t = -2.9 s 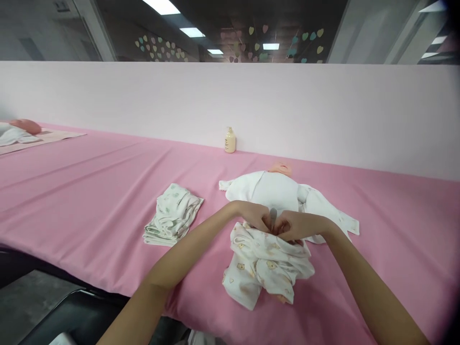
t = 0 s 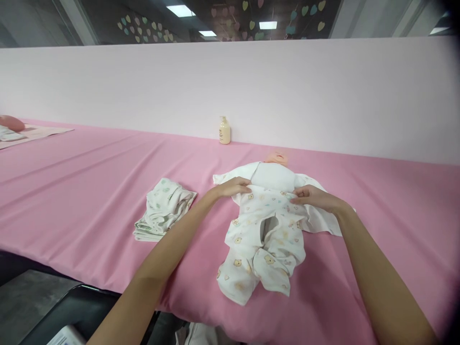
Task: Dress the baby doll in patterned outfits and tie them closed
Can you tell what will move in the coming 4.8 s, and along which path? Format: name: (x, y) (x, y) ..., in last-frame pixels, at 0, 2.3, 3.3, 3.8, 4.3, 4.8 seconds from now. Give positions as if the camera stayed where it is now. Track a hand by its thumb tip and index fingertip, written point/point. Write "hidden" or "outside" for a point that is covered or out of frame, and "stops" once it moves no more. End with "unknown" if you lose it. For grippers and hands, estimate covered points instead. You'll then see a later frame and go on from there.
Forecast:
white patterned baby pants: (262, 240) (273, 236) (274, 232) (272, 229) (270, 224) (270, 221)
left hand: (252, 192)/(247, 193) (254, 176)/(254, 186) (255, 169)/(254, 174) (253, 172)/(252, 173) (252, 165)/(249, 170) (251, 170)/(253, 174)

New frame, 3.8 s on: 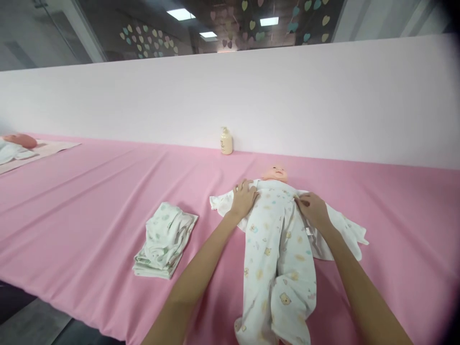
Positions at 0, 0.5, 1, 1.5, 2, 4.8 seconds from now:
white patterned baby pants: (277, 257) (275, 227) (278, 223) (278, 236) (285, 234) (278, 248)
left hand: (256, 193)/(254, 193) (255, 183)/(252, 188) (253, 191)/(256, 195) (247, 205)/(253, 203) (255, 209)/(264, 203) (252, 207)/(253, 207)
right hand: (294, 199)/(297, 207) (294, 188)/(294, 197) (293, 191)/(288, 192) (300, 203)/(295, 203) (303, 215)/(293, 210) (293, 215)/(291, 216)

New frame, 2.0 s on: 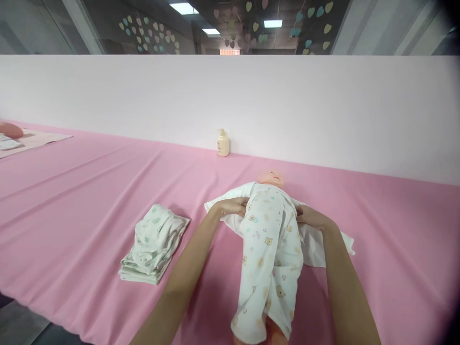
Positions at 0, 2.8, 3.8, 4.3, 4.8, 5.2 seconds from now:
white patterned baby pants: (270, 257) (265, 252) (269, 282) stops
left hand: (247, 216)/(258, 210) (245, 213)/(247, 213) (242, 194)/(241, 189) (229, 211)/(232, 198) (256, 191)/(259, 178) (286, 238)/(295, 223)
right hand: (294, 223)/(285, 218) (285, 222)/(283, 223) (291, 205)/(290, 206) (298, 212)/(299, 206) (319, 216)/(319, 216) (285, 200)/(283, 191)

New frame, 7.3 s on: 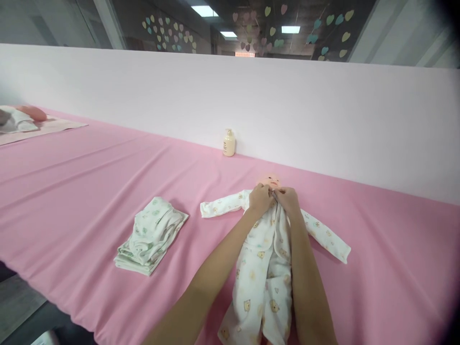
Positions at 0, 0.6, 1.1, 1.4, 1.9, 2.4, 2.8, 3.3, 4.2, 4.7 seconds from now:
left hand: (270, 192)/(271, 193) (270, 192)/(271, 191) (266, 192)/(272, 190) (270, 192)/(272, 185) (268, 191)/(267, 183) (269, 193)/(269, 183) (266, 195)/(273, 193) (267, 195)/(276, 193) (270, 202)/(273, 208) (271, 201)/(275, 206)
right hand: (275, 190)/(272, 194) (274, 191)/(273, 196) (274, 195)/(272, 194) (273, 196)/(273, 194) (271, 193)/(273, 193) (278, 192)/(277, 195) (278, 195)/(270, 192) (276, 193)/(274, 192) (275, 201)/(284, 211) (282, 208)/(283, 213)

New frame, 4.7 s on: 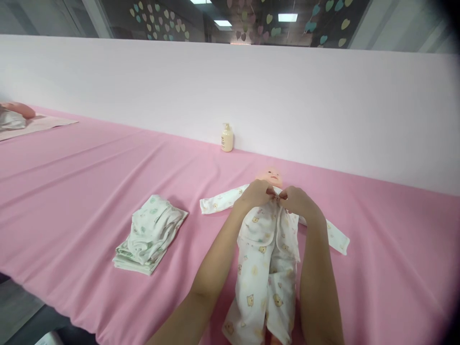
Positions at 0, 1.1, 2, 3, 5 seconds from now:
left hand: (272, 196)/(275, 201) (269, 196)/(274, 191) (269, 206)/(270, 208) (272, 220)/(279, 221) (242, 242)/(248, 236)
right hand: (283, 203)/(284, 208) (274, 199)/(274, 201) (273, 197)/(277, 203) (282, 219)/(278, 223) (281, 255)/(282, 250)

